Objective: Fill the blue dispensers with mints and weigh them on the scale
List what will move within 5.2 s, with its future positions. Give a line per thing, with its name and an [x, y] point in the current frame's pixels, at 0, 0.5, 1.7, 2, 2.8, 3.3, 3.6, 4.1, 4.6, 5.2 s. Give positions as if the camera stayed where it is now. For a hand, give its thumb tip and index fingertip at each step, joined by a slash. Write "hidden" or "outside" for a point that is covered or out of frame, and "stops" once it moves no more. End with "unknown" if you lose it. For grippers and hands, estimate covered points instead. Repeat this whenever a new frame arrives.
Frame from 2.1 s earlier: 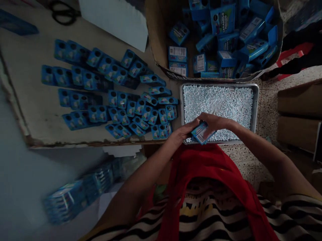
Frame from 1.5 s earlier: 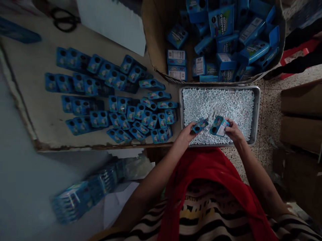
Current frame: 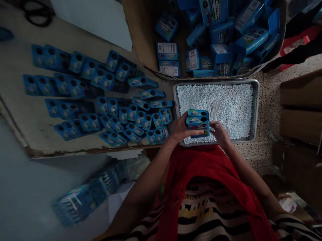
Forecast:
blue mint dispenser: [198, 123] [205, 128] [205, 123] [197, 120] [199, 114] [209, 110] [217, 112] [202, 117] [200, 119] [199, 116]
blue mint dispenser: [198, 114] [201, 121] [203, 117] [196, 113] [197, 107] [208, 103] [217, 106] [201, 110] [199, 112] [199, 108]
left hand: [203, 134]/[197, 119] [210, 132]/[199, 124] [209, 127]/[201, 113] [201, 128]/[197, 111] [205, 121]/[196, 109] [212, 117]/[207, 105] [219, 118]/[218, 108] [203, 123]/[197, 109] [200, 124]/[199, 111] [200, 121]/[198, 107]

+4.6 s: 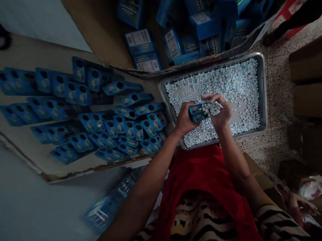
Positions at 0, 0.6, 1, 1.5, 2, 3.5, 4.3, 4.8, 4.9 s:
blue mint dispenser: [198, 116] [196, 113] [206, 101] [203, 113] [196, 114] [199, 114] [183, 113] [187, 116] [197, 120]
blue mint dispenser: [196, 108] [194, 103] [209, 94] [202, 103] [195, 106] [196, 106] [178, 104] [182, 107] [193, 111]
left hand: [200, 121]/[195, 106] [198, 119]/[193, 103] [201, 110]/[208, 88] [206, 118]/[202, 98] [199, 115]/[197, 101] [200, 120]/[193, 104] [191, 118]/[175, 101] [196, 124]/[181, 106] [200, 126]/[188, 107]
right hand: [222, 96]/[205, 101] [232, 97]/[216, 101] [226, 79]/[226, 71] [226, 88]/[221, 92] [227, 83]/[217, 95] [215, 87]/[207, 101] [193, 90]/[202, 81] [214, 95]/[213, 101] [218, 93]/[216, 100]

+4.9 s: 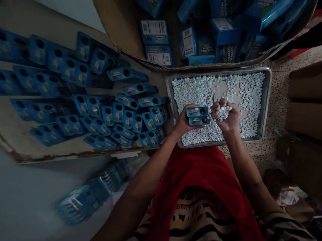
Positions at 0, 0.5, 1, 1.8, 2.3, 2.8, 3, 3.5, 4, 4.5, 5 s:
blue mint dispenser: [199, 121] [202, 121] [199, 120] [195, 119] [192, 119] [186, 118] [183, 117] [186, 121] [187, 122] [188, 120] [155, 127]
blue mint dispenser: [197, 112] [200, 113] [197, 112] [190, 109] [185, 110] [177, 108] [174, 107] [178, 113] [180, 114] [181, 112] [132, 119]
left hand: [202, 128]/[193, 107] [207, 128]/[198, 109] [203, 124]/[196, 108] [201, 126]/[191, 107] [200, 124]/[193, 107] [192, 126]/[183, 105] [189, 126]/[177, 105] [193, 129]/[184, 108] [192, 126]/[186, 109] [197, 128]/[189, 107] [173, 133]/[163, 103]
right hand: [227, 100]/[222, 106] [223, 97]/[217, 106] [220, 104]/[212, 115] [210, 109]/[212, 108] [202, 114]/[193, 114] [204, 121]/[207, 111] [200, 124]/[199, 116] [195, 124]/[197, 120] [192, 120]/[190, 112] [225, 115]/[227, 115] [218, 119]/[219, 113]

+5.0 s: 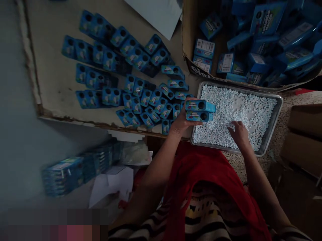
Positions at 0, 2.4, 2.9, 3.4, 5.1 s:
blue mint dispenser: [198, 116] hidden hidden [61, 81] [61, 81]
blue mint dispenser: [198, 106] hidden hidden [71, 85] [71, 85]
blue mint dispenser: hidden hidden hidden [254, 75] [224, 137]
right hand: [230, 128]/[231, 123] [234, 78]/[234, 82] [242, 52]/[241, 47] [257, 84]/[263, 78] [223, 138]/[222, 133]

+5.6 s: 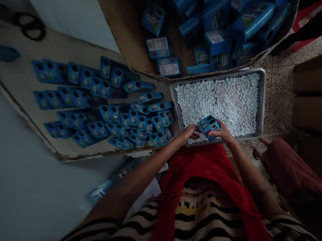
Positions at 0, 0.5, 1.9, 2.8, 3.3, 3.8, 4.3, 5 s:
blue mint dispenser: [212, 128] hidden [217, 119] [207, 115] [203, 115] [202, 104] [211, 114] [200, 115]
blue mint dispenser: [206, 123] hidden [220, 111] [205, 109] [203, 109] [205, 98] [214, 106] [199, 107]
right hand: [207, 135]/[211, 123] [194, 123]/[194, 111] [232, 106]/[227, 103] [239, 97]/[222, 96] [218, 109]/[207, 114] [229, 88]/[234, 80] [226, 98]/[222, 99] [232, 98]/[219, 100]

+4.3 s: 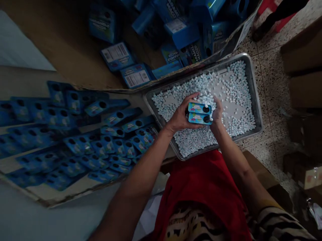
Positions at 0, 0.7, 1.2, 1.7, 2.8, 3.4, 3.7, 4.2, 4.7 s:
blue mint dispenser: [200, 118] [188, 122] [193, 123] [188, 120] [181, 132] [183, 127] stops
blue mint dispenser: [200, 108] [184, 114] [189, 114] [184, 112] [175, 125] [179, 120] [177, 119] [176, 116] [176, 120]
left hand: [203, 128]/[200, 105] [195, 126]/[185, 111] [196, 126]/[185, 111] [195, 123]/[183, 108] [192, 134]/[168, 120] [185, 129]/[176, 118] [183, 130]/[177, 120] [188, 125]/[171, 113] [184, 128]/[171, 116]
right hand: [214, 96]/[210, 98] [214, 95]/[201, 100] [216, 90]/[211, 95] [193, 109]/[188, 119] [203, 100]/[205, 106] [175, 100]/[180, 117] [201, 94]/[203, 104] [205, 123]/[205, 113] [198, 124]/[200, 122]

